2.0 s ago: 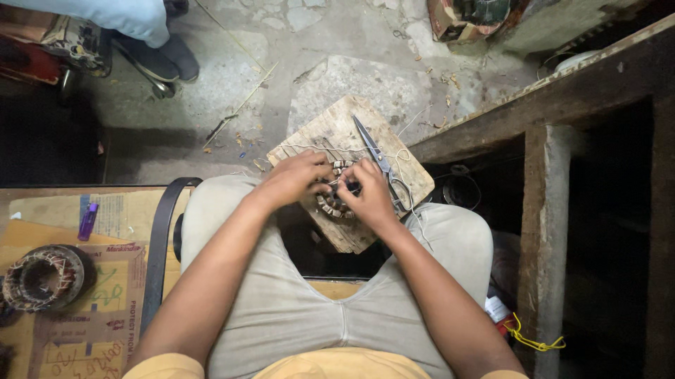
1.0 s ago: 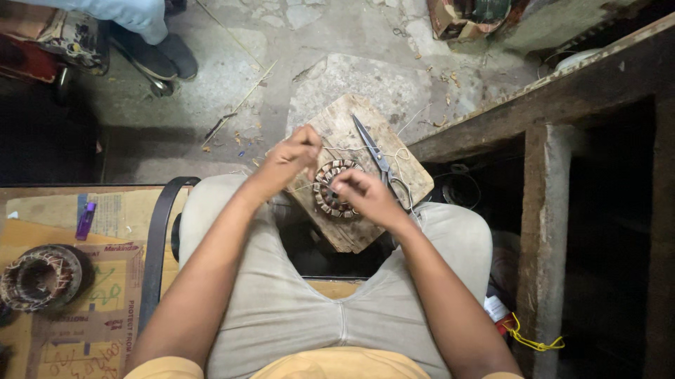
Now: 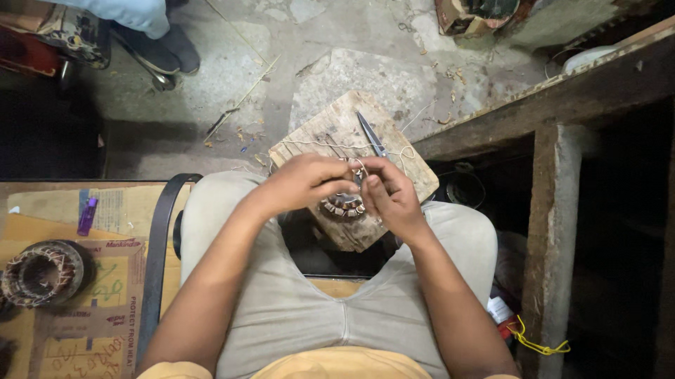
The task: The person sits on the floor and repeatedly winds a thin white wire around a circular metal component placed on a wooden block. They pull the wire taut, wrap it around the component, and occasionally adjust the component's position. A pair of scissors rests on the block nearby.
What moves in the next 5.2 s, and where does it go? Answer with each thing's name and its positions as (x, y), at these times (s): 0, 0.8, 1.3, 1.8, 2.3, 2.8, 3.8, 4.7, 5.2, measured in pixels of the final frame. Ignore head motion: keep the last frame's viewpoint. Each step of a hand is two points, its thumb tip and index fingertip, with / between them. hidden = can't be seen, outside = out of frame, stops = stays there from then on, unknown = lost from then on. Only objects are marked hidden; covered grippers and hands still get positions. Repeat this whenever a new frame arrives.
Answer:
thin white string: (356, 172) (333, 191) (287, 169) (362, 191) (241, 140) (357, 186) (262, 148) (228, 148) (301, 143)
left hand: (351, 192)/(352, 175) (330, 189)/(310, 186) (220, 98)/(218, 117) (354, 196)/(338, 198) (123, 78)/(148, 118) (364, 180)/(351, 178) (49, 63)/(57, 94) (131, 97)/(129, 69) (310, 172)/(321, 168)
right hand: (367, 179)/(354, 168) (344, 211)/(331, 200) (364, 187)/(354, 200) (378, 183)/(369, 207) (353, 189)/(352, 207) (372, 182)/(356, 192) (538, 232)/(510, 248) (440, 153)/(447, 146) (339, 199)/(342, 191)

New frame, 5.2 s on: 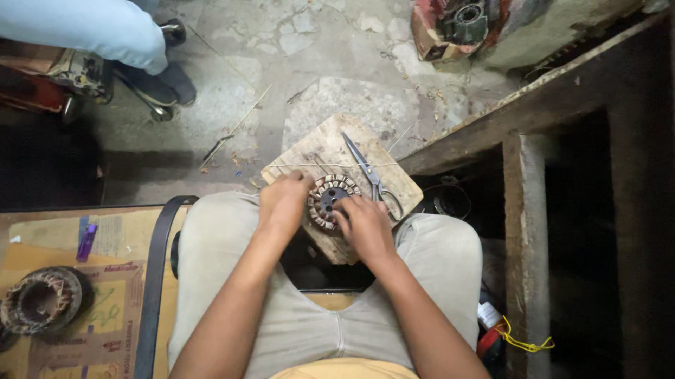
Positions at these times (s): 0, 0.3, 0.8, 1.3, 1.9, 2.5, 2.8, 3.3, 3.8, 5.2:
thin white string: (295, 166) (293, 176) (298, 167) (300, 168) (320, 191) (320, 183) (324, 206) (327, 200) (327, 191) (309, 199)
left hand: (305, 193)/(316, 188) (313, 201)/(316, 195) (315, 193)/(315, 184) (317, 198)/(316, 194) (316, 204)/(320, 192) (324, 187)/(318, 180) (333, 189)/(324, 202) (313, 164)/(311, 204) (298, 152)/(295, 192) (218, 115)/(221, 149)
right hand: (334, 217)/(337, 210) (331, 199)/(333, 195) (329, 199)/(331, 195) (327, 199)/(330, 193) (329, 196)/(333, 194) (320, 208)/(327, 199) (346, 196)/(334, 218) (337, 208)/(333, 216) (364, 213)/(350, 220) (433, 274)/(413, 281)

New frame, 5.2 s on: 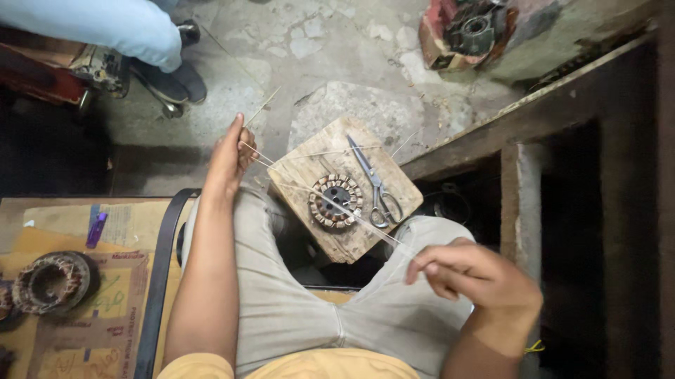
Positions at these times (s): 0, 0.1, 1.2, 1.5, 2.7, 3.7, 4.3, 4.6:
thin white string: (320, 195) (318, 195) (349, 212) (404, 220) (187, 183) (254, 249) (249, 244) (245, 241)
left hand: (239, 115)/(239, 146) (240, 117)/(245, 144) (260, 156)/(266, 159) (306, 141)/(310, 137) (54, 123)/(60, 141) (152, 155)/(134, 138) (317, 206)/(328, 192) (324, 200)/(320, 198)
right hand: (433, 267)/(414, 273) (451, 255)/(434, 268) (485, 252)/(457, 260) (593, 307)/(536, 274) (452, 297)/(440, 301) (335, 210)/(338, 204) (343, 187)/(343, 187) (336, 207)/(341, 199)

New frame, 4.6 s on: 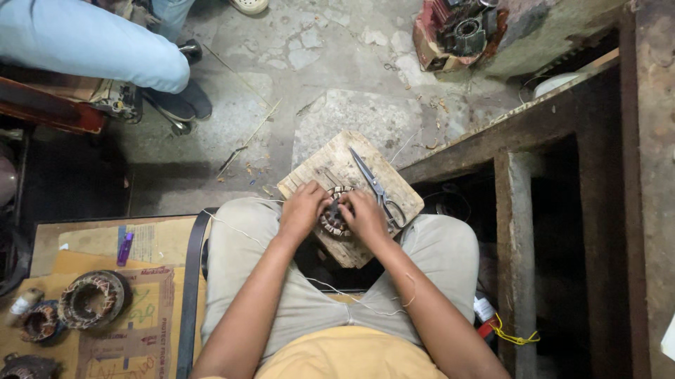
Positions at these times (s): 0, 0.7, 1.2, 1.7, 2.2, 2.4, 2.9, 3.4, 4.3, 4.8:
thin white string: (258, 244) (258, 243) (256, 241) (257, 241) (256, 242) (257, 240) (250, 237) (251, 236) (288, 207) (311, 210)
left hand: (327, 202)/(323, 201) (330, 204)/(333, 197) (331, 204)/(329, 198) (326, 198)/(327, 192) (332, 209)/(332, 199) (334, 208)/(334, 201) (303, 181)/(304, 178) (309, 189)/(306, 186) (156, 176)/(211, 214) (137, 162)/(145, 189)
right hand: (339, 208)/(343, 201) (346, 200)/(345, 205) (342, 212)/(344, 206) (335, 205)/(341, 205) (345, 209)/(349, 207) (348, 205)/(350, 206) (337, 209)/(338, 206) (332, 212)/(335, 210) (353, 250)/(360, 249) (613, 346)/(544, 342)

